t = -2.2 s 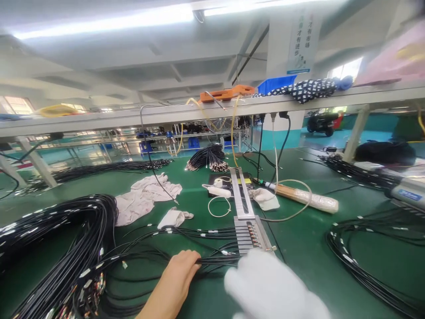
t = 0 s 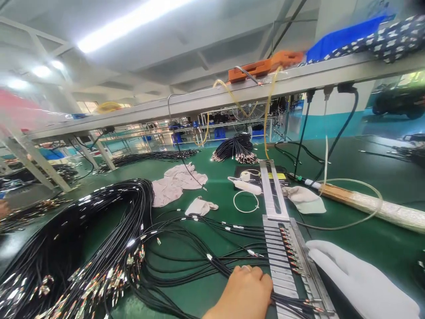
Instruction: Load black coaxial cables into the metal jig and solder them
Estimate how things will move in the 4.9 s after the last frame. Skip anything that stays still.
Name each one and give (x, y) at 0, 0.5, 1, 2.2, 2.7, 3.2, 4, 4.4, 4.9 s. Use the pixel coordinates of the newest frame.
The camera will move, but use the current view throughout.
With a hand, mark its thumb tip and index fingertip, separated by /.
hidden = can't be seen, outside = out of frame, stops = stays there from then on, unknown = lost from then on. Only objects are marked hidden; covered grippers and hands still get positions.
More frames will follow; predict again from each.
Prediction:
small bunch of black coaxial cables: (222, 269) (224, 267) (175, 225) (201, 227) (210, 273) (212, 268) (214, 261) (213, 264) (191, 269)
left hand: (266, 306)/(264, 291) (270, 277)/(267, 276) (204, 220)/(214, 212) (238, 231)/(245, 230) (259, 257)/(266, 255) (258, 268)/(265, 276) (276, 270)/(262, 271) (283, 280)/(284, 270) (250, 262)/(253, 265)

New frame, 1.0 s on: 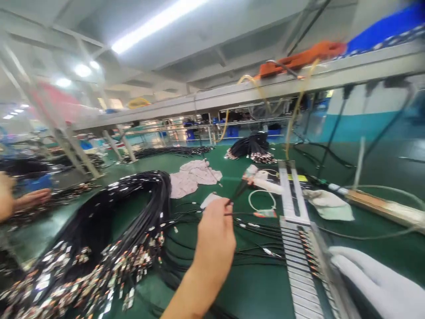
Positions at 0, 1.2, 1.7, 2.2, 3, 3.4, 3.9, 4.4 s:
small bunch of black coaxial cables: (199, 213) (218, 219) (228, 263) (230, 258) (233, 252) (231, 254) (210, 256) (227, 255)
left hand: (227, 211)/(236, 205) (255, 227)/(263, 227) (279, 254)/(287, 254) (277, 265)/(284, 275) (297, 270)/(282, 269) (304, 281)/(306, 272) (268, 259)/(271, 262) (281, 261)/(287, 266)

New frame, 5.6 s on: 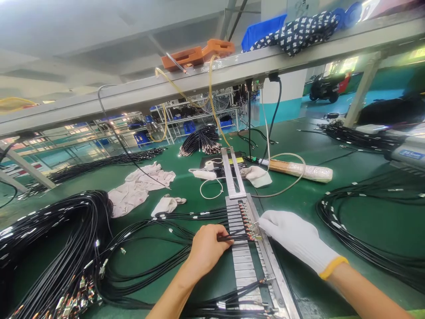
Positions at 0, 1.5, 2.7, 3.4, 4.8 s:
small bunch of black coaxial cables: (185, 253) (187, 255) (191, 252) (195, 253) (183, 254)
left hand: (231, 242)/(228, 246) (235, 245)/(233, 242) (226, 248)/(237, 244) (226, 267)/(238, 244) (220, 247)/(225, 253)
right hand: (263, 218)/(271, 233) (272, 235)/(264, 239) (256, 256)/(245, 254) (261, 258)/(244, 243) (272, 226)/(262, 230)

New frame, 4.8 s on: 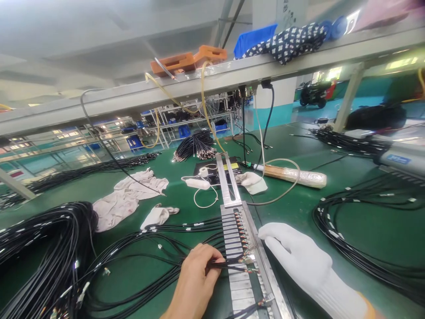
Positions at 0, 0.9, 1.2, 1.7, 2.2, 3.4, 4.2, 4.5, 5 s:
small bunch of black coaxial cables: (174, 273) (175, 269) (178, 268) (177, 268) (178, 269) (180, 269) (181, 271) (185, 269) (186, 267)
left hand: (216, 263)/(221, 269) (214, 264)/(219, 270) (217, 263)/(222, 269) (216, 264)/(222, 265) (221, 261)/(223, 268) (222, 264)/(226, 268) (225, 264)/(231, 268) (221, 272)/(233, 263) (222, 273)/(236, 259)
right hand: (270, 238)/(259, 242) (271, 238)/(259, 241) (271, 237)/(259, 241) (270, 237)/(258, 240) (269, 237)/(258, 241) (265, 244)/(257, 249) (255, 264)/(244, 264) (259, 258)/(239, 248) (259, 249)/(239, 242)

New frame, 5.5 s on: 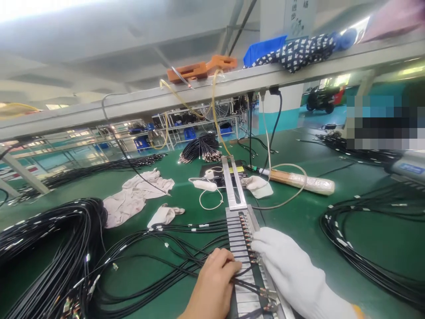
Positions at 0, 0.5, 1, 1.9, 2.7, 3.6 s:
left hand: (223, 276)/(243, 270) (232, 274)/(232, 278) (232, 267)/(233, 277) (232, 260)/(231, 274) (228, 265)/(233, 271) (233, 273)/(241, 276)
right hand: (270, 250)/(254, 243) (280, 239)/(265, 235) (281, 238)/(266, 234) (281, 238)/(267, 234) (279, 240)/(266, 237) (266, 270)/(252, 271)

